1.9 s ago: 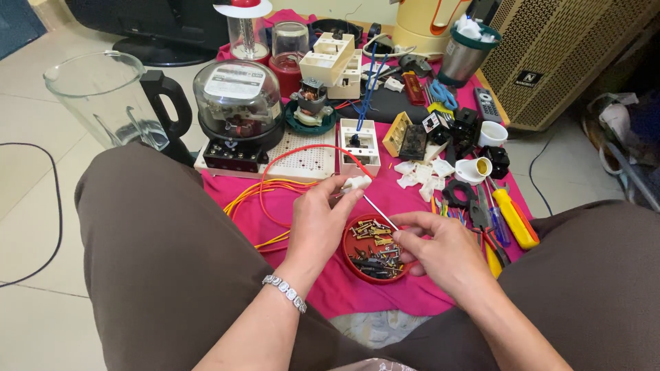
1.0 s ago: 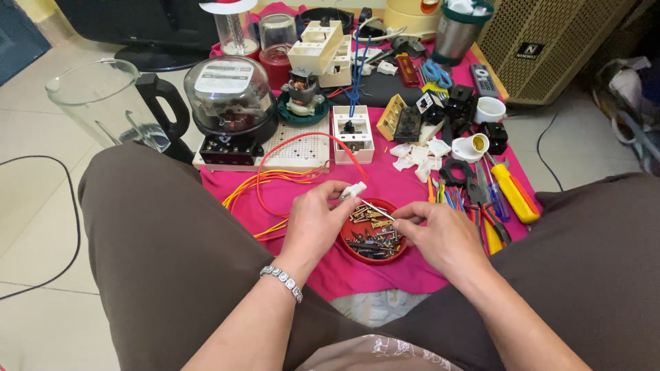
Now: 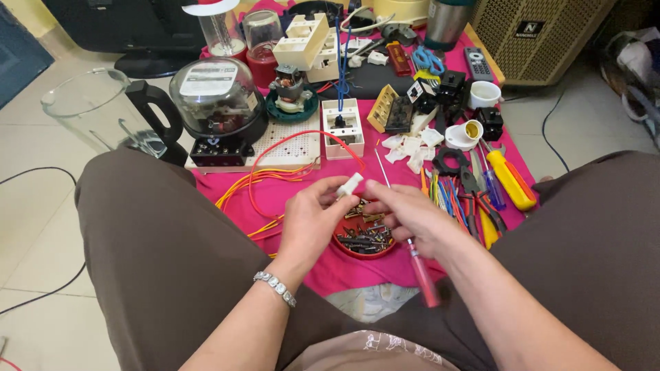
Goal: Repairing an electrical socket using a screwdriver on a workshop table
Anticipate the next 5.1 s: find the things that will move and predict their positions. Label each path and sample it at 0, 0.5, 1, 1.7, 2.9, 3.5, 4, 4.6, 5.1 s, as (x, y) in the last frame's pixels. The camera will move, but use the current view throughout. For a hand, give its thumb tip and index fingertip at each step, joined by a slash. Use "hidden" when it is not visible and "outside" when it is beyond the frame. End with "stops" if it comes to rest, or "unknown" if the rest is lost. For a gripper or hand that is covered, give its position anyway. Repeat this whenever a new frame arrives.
long red-handled screwdriver: (406, 231) (383, 232) (383, 228) (392, 227) (404, 257) stops
small orange screwdriver: (424, 182) (424, 182) (424, 182) (424, 182) hidden hidden hidden (428, 202) (371, 191)
white plug cover half: (351, 184) (348, 192) (355, 185) (362, 191) (383, 175) hidden hidden (384, 175) (384, 175)
white plug body half: (350, 189) (346, 196) (351, 188) (339, 183) (336, 180) (358, 192) (332, 188) (339, 186) (339, 183)
left hand: (357, 200)/(348, 179) (361, 209)/(345, 181) (355, 196)/(352, 182) (329, 186)/(339, 185) (331, 176)/(337, 183) (351, 186)/(361, 193) (314, 184)/(328, 192) (323, 180)/(333, 189) (326, 176)/(330, 185)
right hand: (366, 182)/(366, 196) (356, 190)/(354, 187) (354, 187)/(355, 189) (365, 184)/(367, 189) (390, 182)/(387, 172) (365, 177)/(370, 177) (360, 176)/(363, 181) (428, 196)/(436, 193) (384, 202)/(374, 190)

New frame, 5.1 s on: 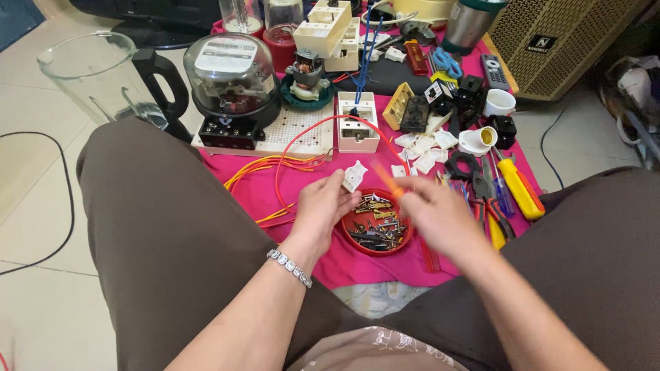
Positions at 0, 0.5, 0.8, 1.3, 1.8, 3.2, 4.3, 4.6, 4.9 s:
small orange screwdriver: (393, 187) (379, 198) (378, 198) (384, 207) (418, 191) (434, 202) stops
white plug body half: (354, 176) (354, 176) (359, 175) (363, 181) (370, 196) (415, 172) hidden hidden hidden
red wire with brass pins: (308, 129) (308, 129) (308, 129) (308, 129) (308, 129) (308, 129) (229, 145) (309, 172) (258, 187)
left hand: (343, 167)/(343, 177) (345, 166)/(344, 175) (360, 180)/(357, 175) (362, 184)/(362, 179) (366, 196)/(367, 193) (360, 184)/(365, 170) (330, 157)/(328, 158) (278, 123)/(283, 122) (330, 154)/(339, 134)
right hand: (404, 199)/(392, 186) (384, 206)/(374, 193) (385, 204)/(375, 196) (382, 200)/(373, 199) (428, 191)/(416, 192) (415, 175)/(423, 179) (392, 170)/(394, 138) (362, 198)/(359, 181) (389, 185)/(386, 175)

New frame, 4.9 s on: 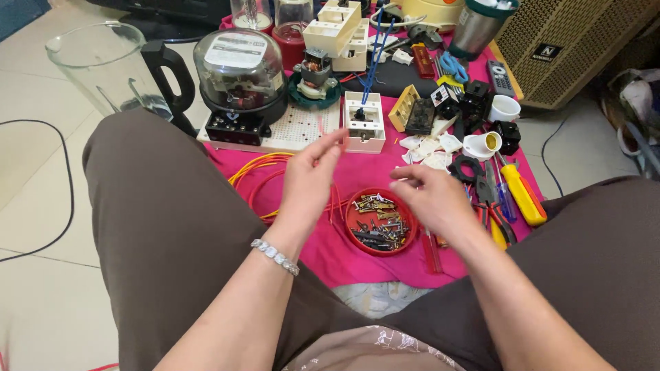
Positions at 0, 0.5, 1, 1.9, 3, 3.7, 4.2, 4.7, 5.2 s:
long red-handled screwdriver: (430, 250) (430, 250) (436, 213) (443, 229) (452, 232) (457, 234) (455, 236) (450, 232) (463, 231)
left hand: (338, 151)/(347, 131) (352, 181)/(357, 153) (350, 179)/(350, 143) (331, 145)/(335, 136) (348, 147)/(362, 152) (358, 149)/(367, 156) (359, 154)/(367, 160) (364, 153)/(370, 156) (366, 159)/(371, 159)
right hand: (394, 184)/(391, 175) (425, 218)/(436, 212) (427, 217)/(442, 209) (428, 244)/(420, 233) (436, 243)/(424, 230) (438, 250)/(412, 233) (450, 249)/(427, 246) (440, 264)/(428, 233) (456, 267)/(445, 226)

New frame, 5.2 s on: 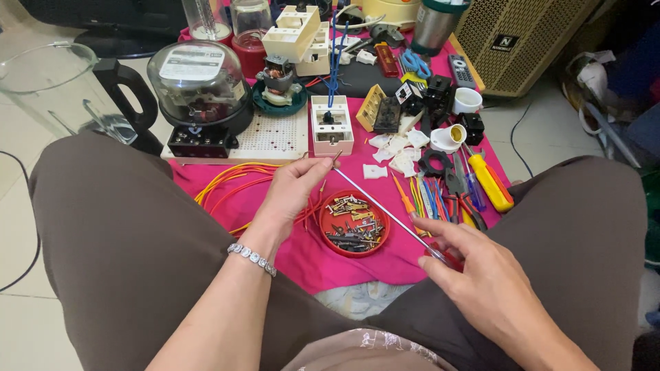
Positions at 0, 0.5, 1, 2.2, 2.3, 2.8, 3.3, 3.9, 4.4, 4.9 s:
long red-handled screwdriver: (410, 232) (407, 234) (402, 235) (407, 231) (417, 226) (409, 224) (403, 225) (396, 234) stops
red wire with brass pins: (237, 189) (236, 189) (236, 189) (226, 188) (223, 188) (231, 186) (234, 185) (230, 192) stops
left hand: (330, 163)/(337, 163) (328, 157)/(336, 160) (323, 158)/(332, 159) (312, 156)/(316, 163) (324, 168)/(323, 171) (313, 179)/(315, 177) (313, 194)/(310, 201) (311, 153)/(315, 158) (315, 154)/(322, 162) (315, 154)/(322, 164)
right hand: (425, 262)/(413, 223) (411, 265)/(429, 246) (407, 248)/(410, 246) (410, 244)/(403, 240) (415, 233)/(411, 236) (409, 231)/(404, 233) (403, 232)/(399, 233) (403, 243)/(390, 228) (407, 241)/(392, 227) (408, 239)/(389, 228)

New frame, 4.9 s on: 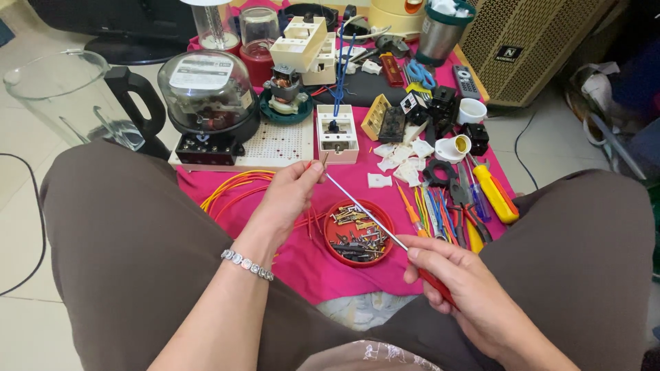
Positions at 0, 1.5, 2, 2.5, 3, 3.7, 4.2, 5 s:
right hand: (411, 252)/(392, 240) (431, 251)/(412, 256) (416, 252)/(399, 237) (415, 249)/(397, 235) (418, 251)/(397, 238) (422, 247)/(422, 267) (406, 261)/(393, 232) (407, 253)/(401, 225)

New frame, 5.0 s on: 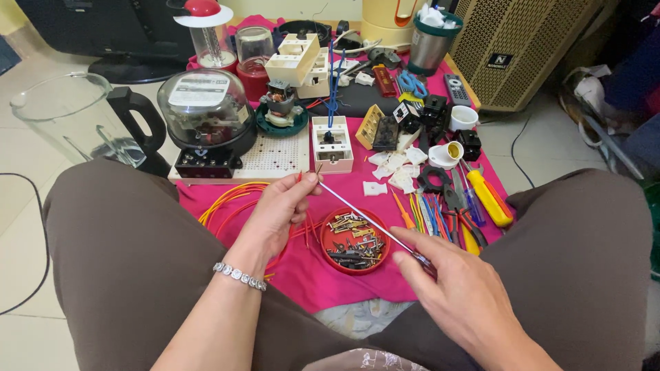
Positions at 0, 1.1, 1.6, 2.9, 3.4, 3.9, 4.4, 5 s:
long red-handled screwdriver: (398, 243) (395, 257) (397, 259) (401, 253) (396, 250) (394, 253) (393, 246) (407, 222)
left hand: (317, 176)/(321, 181) (329, 183)/(330, 199) (329, 184)/(331, 196) (332, 184)/(335, 190) (333, 183)/(336, 191) (333, 184)/(335, 190) (327, 181)/(331, 188) (327, 183)/(329, 182)
right hand: (399, 259)/(394, 232) (398, 267)/(397, 272) (398, 274)/(399, 267) (395, 262)/(406, 264) (400, 255)/(398, 272) (399, 258)/(388, 269) (400, 252)/(392, 263) (412, 228)/(405, 236)

